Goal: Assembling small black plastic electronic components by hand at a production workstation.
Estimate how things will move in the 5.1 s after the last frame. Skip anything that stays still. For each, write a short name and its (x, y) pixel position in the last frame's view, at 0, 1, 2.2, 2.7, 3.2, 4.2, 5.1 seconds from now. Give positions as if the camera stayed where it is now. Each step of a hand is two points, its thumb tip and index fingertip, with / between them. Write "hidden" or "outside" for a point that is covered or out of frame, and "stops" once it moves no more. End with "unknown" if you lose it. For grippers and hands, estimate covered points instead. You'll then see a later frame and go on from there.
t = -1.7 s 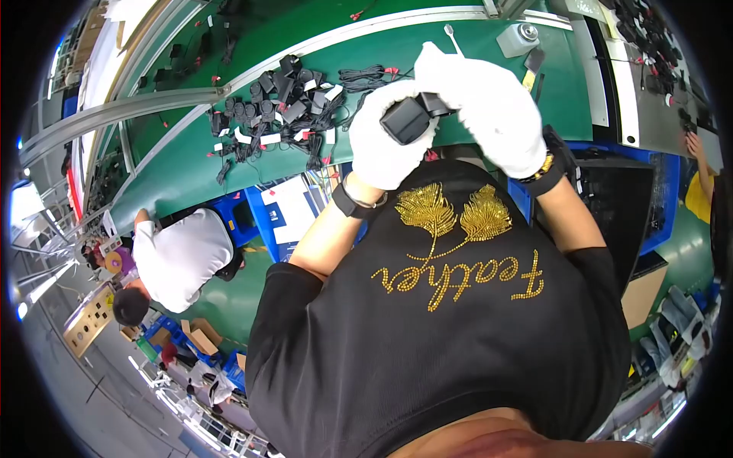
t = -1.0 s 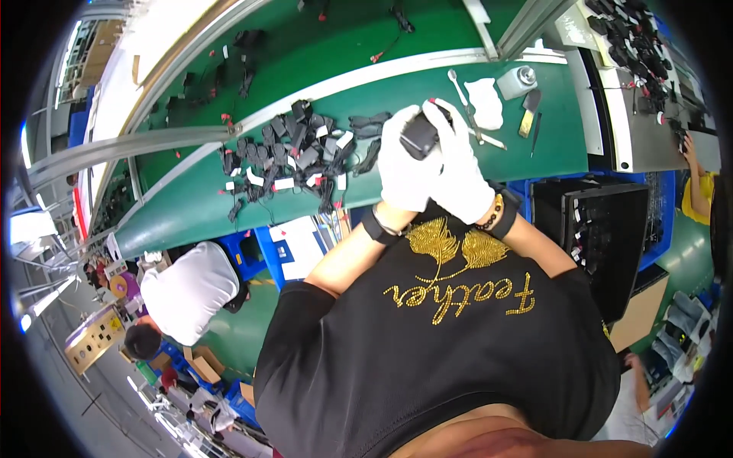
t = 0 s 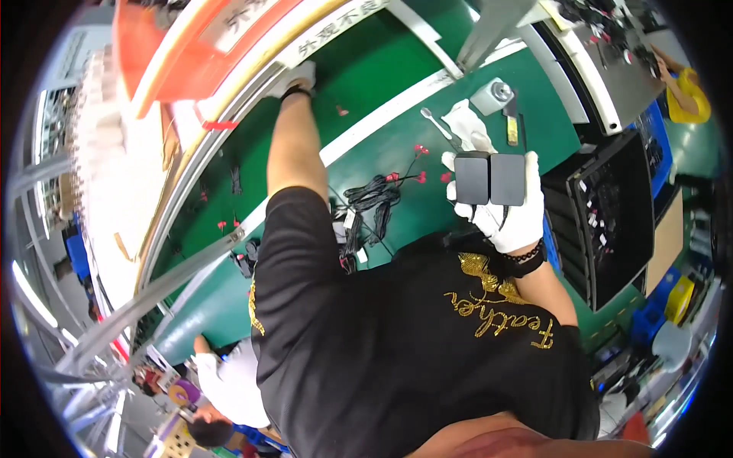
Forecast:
pair of black power adapters: (490, 179) (452, 194) (420, 216) (439, 225) (452, 231) (460, 230) (457, 219)
white wiping cloth: (467, 126) (467, 126) (430, 194) (455, 198) (430, 197) (473, 244) (458, 246)
left hand: (308, 67)/(289, 65) (378, 204)/(358, 172) (373, 205)/(435, 185) (391, 204)/(453, 201) (401, 201)/(459, 191) (415, 217)/(449, 199) (419, 222)/(457, 201)
right hand: (534, 151)/(470, 138) (474, 173)/(430, 176) (462, 208)/(463, 198) (486, 217)/(482, 210) (456, 219)/(444, 205) (494, 251)/(484, 250) (468, 250)/(451, 233)

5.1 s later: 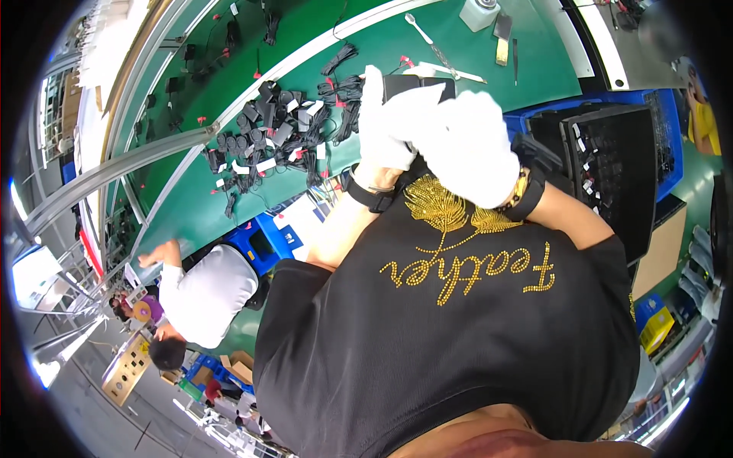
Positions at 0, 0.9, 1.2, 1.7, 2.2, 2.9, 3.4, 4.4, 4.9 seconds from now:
pair of black power adapters: (415, 87) (417, 98) (399, 84) (416, 90) (412, 87) (458, 138) (581, 160) (618, 157) (604, 131)
white wiping cloth: (412, 114) (465, 13) (415, 103) (427, 119) (467, 23) (443, 39) stops
left hand: (371, 79)/(418, 70) (355, 65)/(435, 67) (349, 64)/(422, 62) (366, 60)/(419, 62) (351, 55)/(432, 59) (486, 149)/(466, 75) (577, 129)/(582, 123) (596, 113)/(606, 124) (626, 128)/(622, 100)
right hand: (423, 118)/(403, 92) (463, 41)/(457, 3) (454, 120)/(423, 104) (450, 124)/(435, 115) (491, 53)/(487, 36) (483, 188)/(456, 76) (574, 213)/(581, 102) (656, 197)/(626, 105) (627, 129)/(594, 81)

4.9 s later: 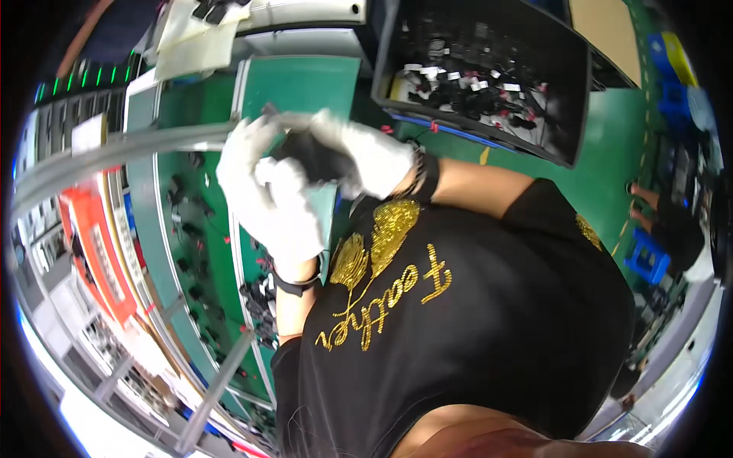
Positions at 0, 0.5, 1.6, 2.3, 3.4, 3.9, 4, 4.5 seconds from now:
pair of black power adapters: (312, 155) (346, 148) hidden hidden hidden hidden hidden hidden
left hand: (286, 156)/(275, 128) (336, 72)/(341, 49) (380, 141)/(381, 126) (378, 160)/(371, 149) (196, 206)/(177, 214) (217, 180)/(215, 182) (222, 180)/(226, 181) (281, 257)/(282, 253)
right hand: (330, 101)/(282, 120) (343, 96)/(305, 107) (535, 75)/(554, 86) (503, 70)/(518, 60) (285, 159)/(269, 139) (217, 175)/(219, 170) (224, 178)/(227, 176) (287, 251)/(283, 252)

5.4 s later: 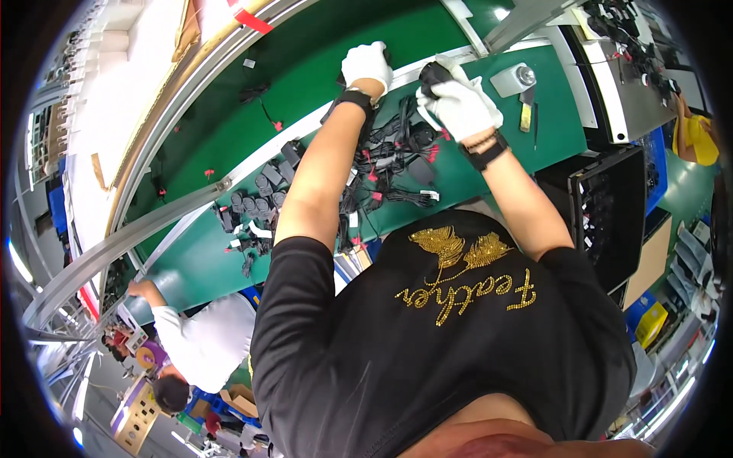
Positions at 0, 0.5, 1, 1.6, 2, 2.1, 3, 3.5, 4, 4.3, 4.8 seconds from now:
black power adapter with cable: (436, 80) (506, 146) (531, 175) (536, 177) (558, 212) (562, 218) (543, 198) (555, 198) (549, 201) (556, 234) (555, 250)
black power adapter with cable: (347, 76) (381, 125) (437, 178) (494, 192) (507, 213) (508, 215) (500, 204) (506, 199) (509, 197) (520, 207) (524, 222)
left hand: (395, 66)/(385, 48) (369, 126)/(387, 89) (385, 163)/(445, 134) (524, 220)/(498, 157) (534, 218)/(516, 181) (538, 219)/(520, 185) (521, 199)/(509, 182) (535, 205)/(517, 176) (535, 223)/(526, 180) (542, 234)/(534, 189) (538, 250)/(537, 205)
right hand: (444, 85)/(435, 58) (539, 162)/(485, 83) (519, 194)/(507, 138) (541, 184)/(522, 158) (528, 227)/(555, 158) (526, 223)/(561, 163) (559, 176)/(530, 150) (571, 179)/(547, 157) (525, 208)/(505, 174) (550, 202)/(519, 182) (546, 229)/(518, 203)

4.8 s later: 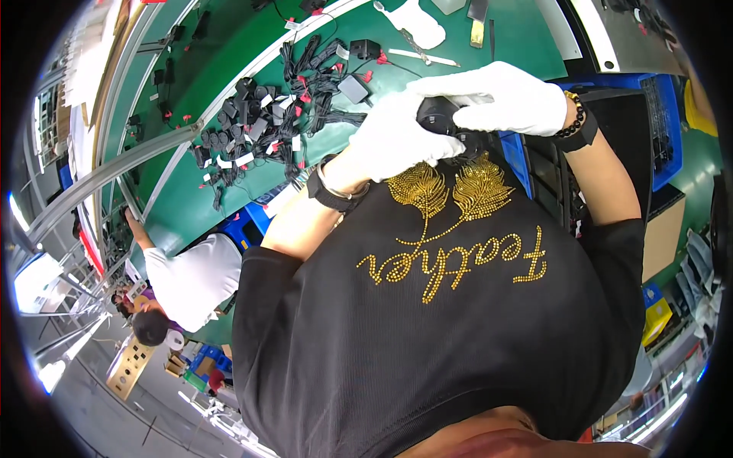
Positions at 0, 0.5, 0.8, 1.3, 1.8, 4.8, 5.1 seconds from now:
black power adapter with cable: (470, 140) (471, 157) (469, 149) (460, 134) (416, 24) hidden hidden
black power adapter with cable: (436, 116) (450, 127) (446, 122) (429, 108) (391, 46) hidden hidden
left hand: (460, 150)/(460, 101) (458, 164)/(474, 124) (458, 156)/(456, 135) (452, 133)/(447, 112) (419, 53)/(392, 11) (422, 113)/(416, 90) (404, 134)/(392, 112)
right hand: (459, 118)/(424, 92) (443, 120)/(415, 94) (470, 81)/(441, 78) (486, 92)/(471, 64) (408, 84)/(434, 1) (655, 152)/(697, 138) (562, 142)/(558, 106)

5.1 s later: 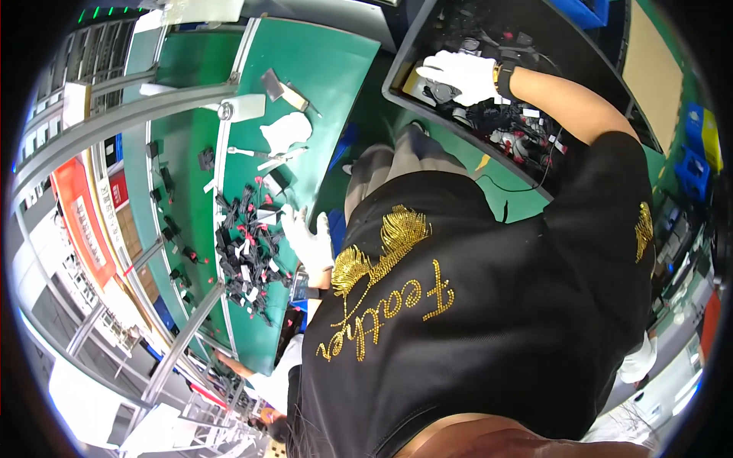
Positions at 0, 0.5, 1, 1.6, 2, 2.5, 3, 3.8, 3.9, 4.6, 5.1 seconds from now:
black power adapter with cable: (273, 183) (273, 183) (273, 183) (282, 197) (287, 193) (247, 247) (238, 236) (240, 229) (240, 229) (249, 225) (246, 223)
black power adapter with cable: (281, 177) (281, 177) (281, 177) (281, 165) (229, 202) (222, 213) (219, 220) (217, 230) stops
left hand: (322, 217)/(303, 209) (337, 251)/(318, 245) (294, 216)/(273, 214) (285, 201)/(250, 206) (291, 196)/(265, 199) (227, 264)/(225, 251) (208, 266)/(204, 240) (237, 240)/(211, 243) (237, 239)/(210, 243) (244, 229)/(215, 238) (238, 235)/(209, 240)
right hand: (460, 90)/(419, 68) (445, 101)/(407, 95) (435, 72)/(429, 57) (282, 179)/(268, 156) (234, 216)/(205, 201) (230, 226)/(194, 206) (228, 228)/(204, 216) (222, 248)/(199, 234) (222, 247)/(200, 233) (201, 234)/(197, 229) (219, 248)/(200, 231)

